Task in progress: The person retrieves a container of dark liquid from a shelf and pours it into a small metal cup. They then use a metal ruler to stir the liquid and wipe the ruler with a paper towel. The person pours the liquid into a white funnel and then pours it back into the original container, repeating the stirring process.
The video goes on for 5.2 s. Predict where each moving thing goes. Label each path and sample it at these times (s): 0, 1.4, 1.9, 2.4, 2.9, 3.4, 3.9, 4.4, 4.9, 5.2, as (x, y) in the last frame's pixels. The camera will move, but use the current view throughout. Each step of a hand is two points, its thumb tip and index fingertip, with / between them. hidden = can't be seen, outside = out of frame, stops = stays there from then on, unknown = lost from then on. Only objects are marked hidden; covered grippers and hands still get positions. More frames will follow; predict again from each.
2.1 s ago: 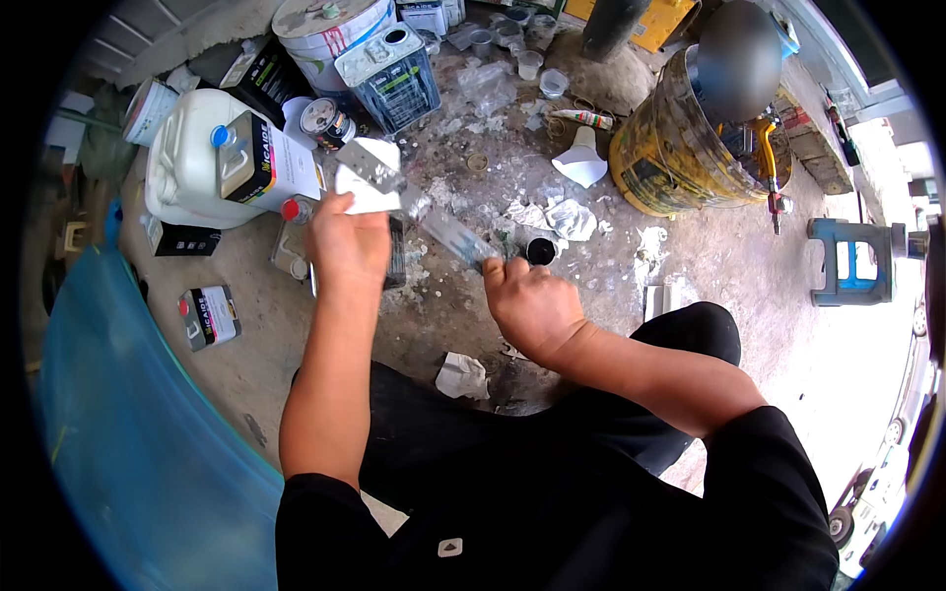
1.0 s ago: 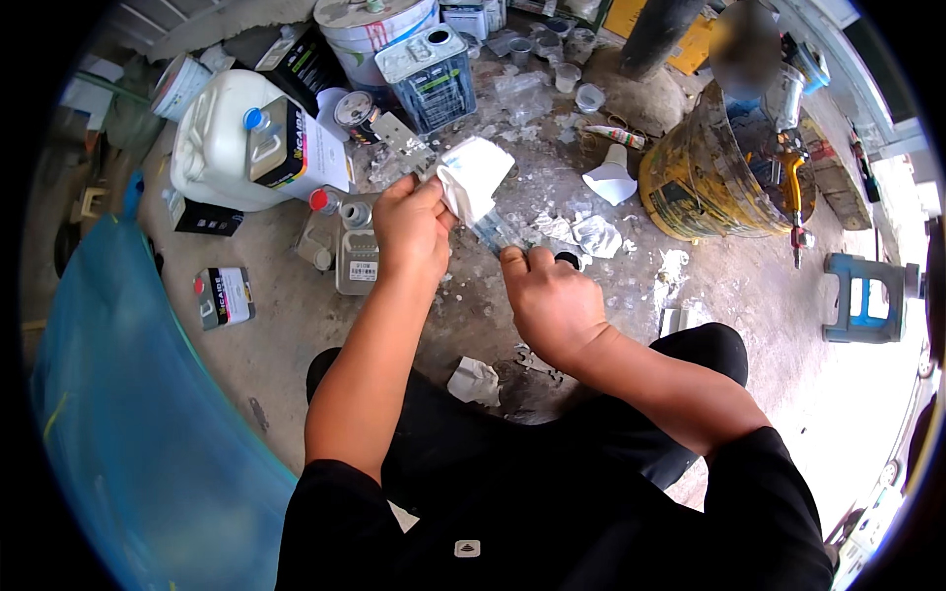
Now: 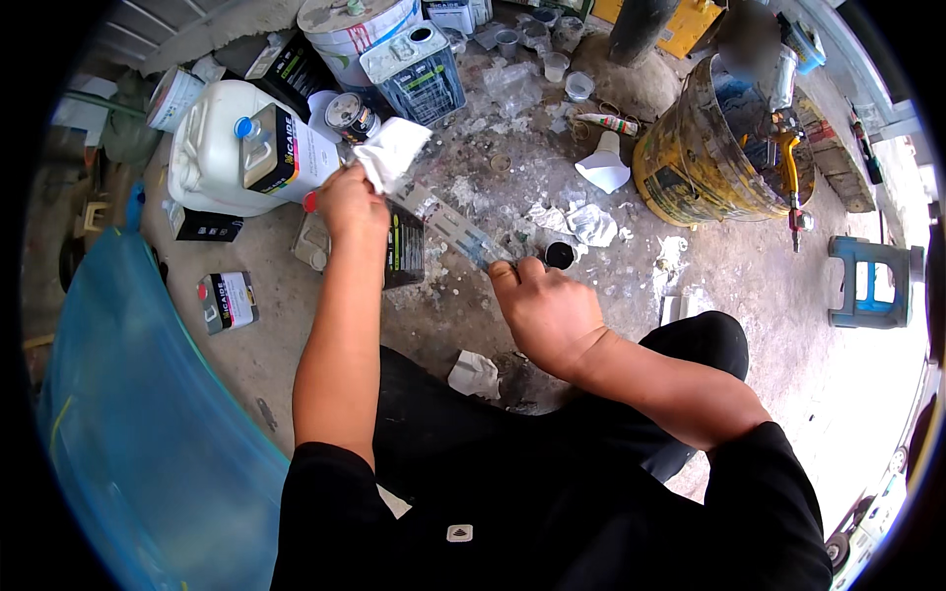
metal ruler: (455, 230) (594, 153) (614, 158) (652, 159) (622, 219) (600, 245) stops
white paper towel: (392, 152) (387, 155) (432, 168) (380, 191) (362, 261) (367, 261) stops
left hand: (359, 153)/(363, 149) (361, 152)/(371, 136) (419, 170)/(424, 149) (364, 199)/(371, 180) (346, 252)/(342, 227) (355, 263)/(352, 228) (366, 266)/(361, 235) stops
right hand: (522, 297)/(508, 266) (643, 183)/(625, 173) (660, 160)/(641, 164) (681, 152)/(664, 151) (598, 239)/(595, 237) (581, 255)/(581, 253) stops

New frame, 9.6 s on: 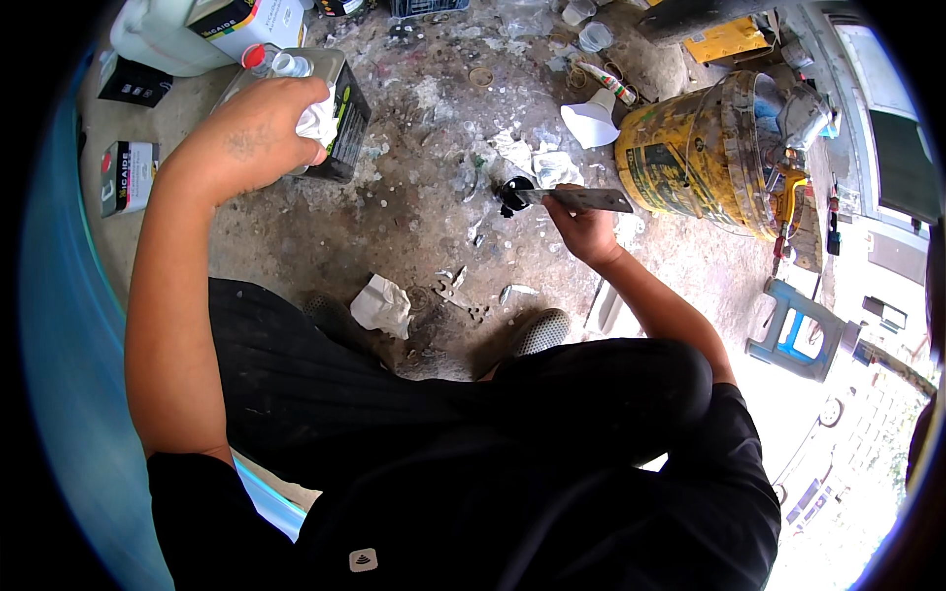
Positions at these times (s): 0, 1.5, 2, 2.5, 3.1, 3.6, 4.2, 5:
white paper towel: (318, 123) (380, 192) stops

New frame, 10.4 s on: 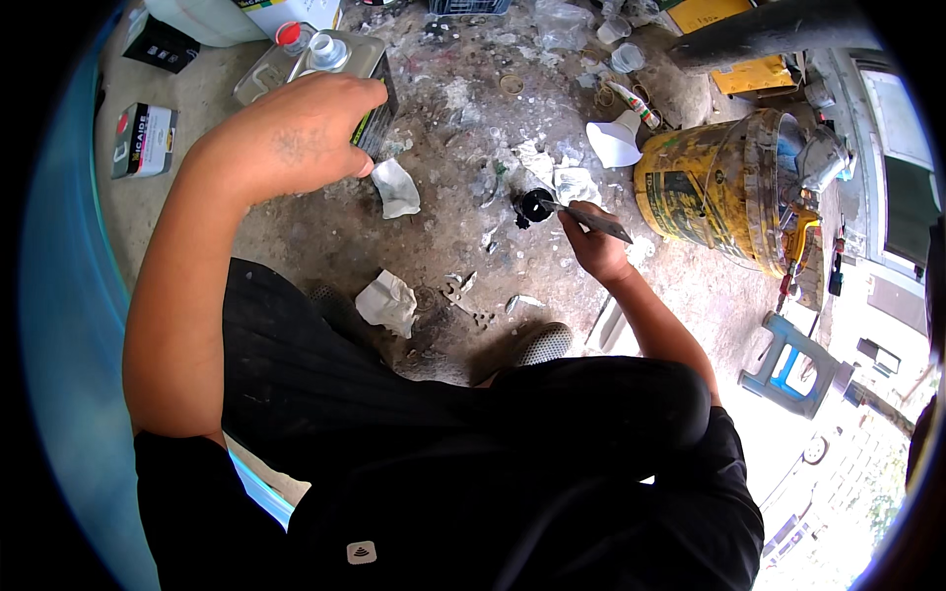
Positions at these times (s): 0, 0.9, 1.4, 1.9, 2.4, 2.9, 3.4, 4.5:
left hand: (352, 165)/(372, 98) (352, 165)/(374, 100) (359, 139)/(381, 76) (526, 337)/(601, 179) (588, 347)/(623, 274) (607, 335)/(633, 273) (610, 338)/(634, 282) (611, 336)/(637, 291)

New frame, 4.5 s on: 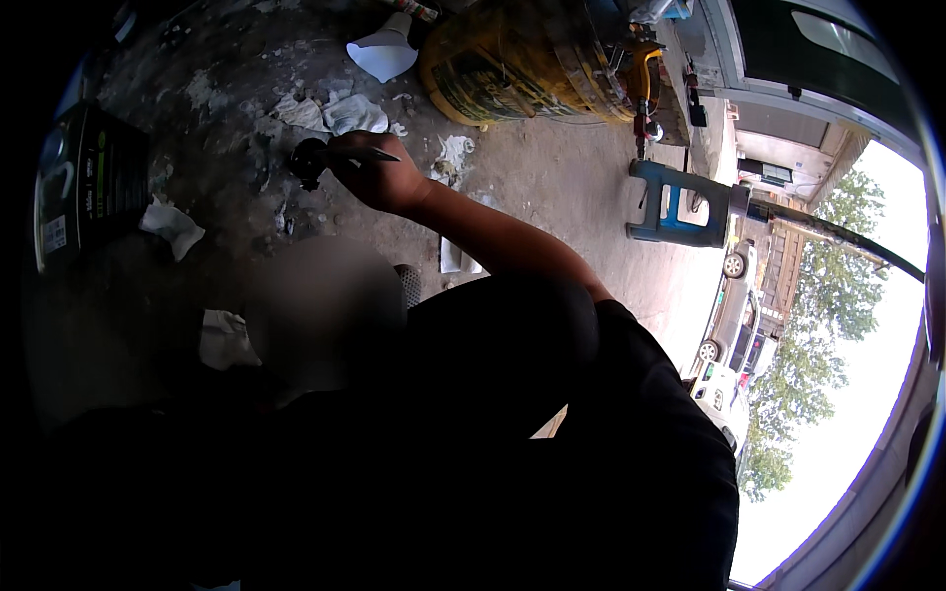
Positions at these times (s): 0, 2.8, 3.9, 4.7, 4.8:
metal ruler: (358, 152) (341, 153) (347, 156) (442, 143) (443, 145)
right hand: (330, 164)/(329, 157) (324, 164)/(325, 155) (328, 165)/(328, 158) (409, 149)/(416, 145) (412, 150)/(418, 147)

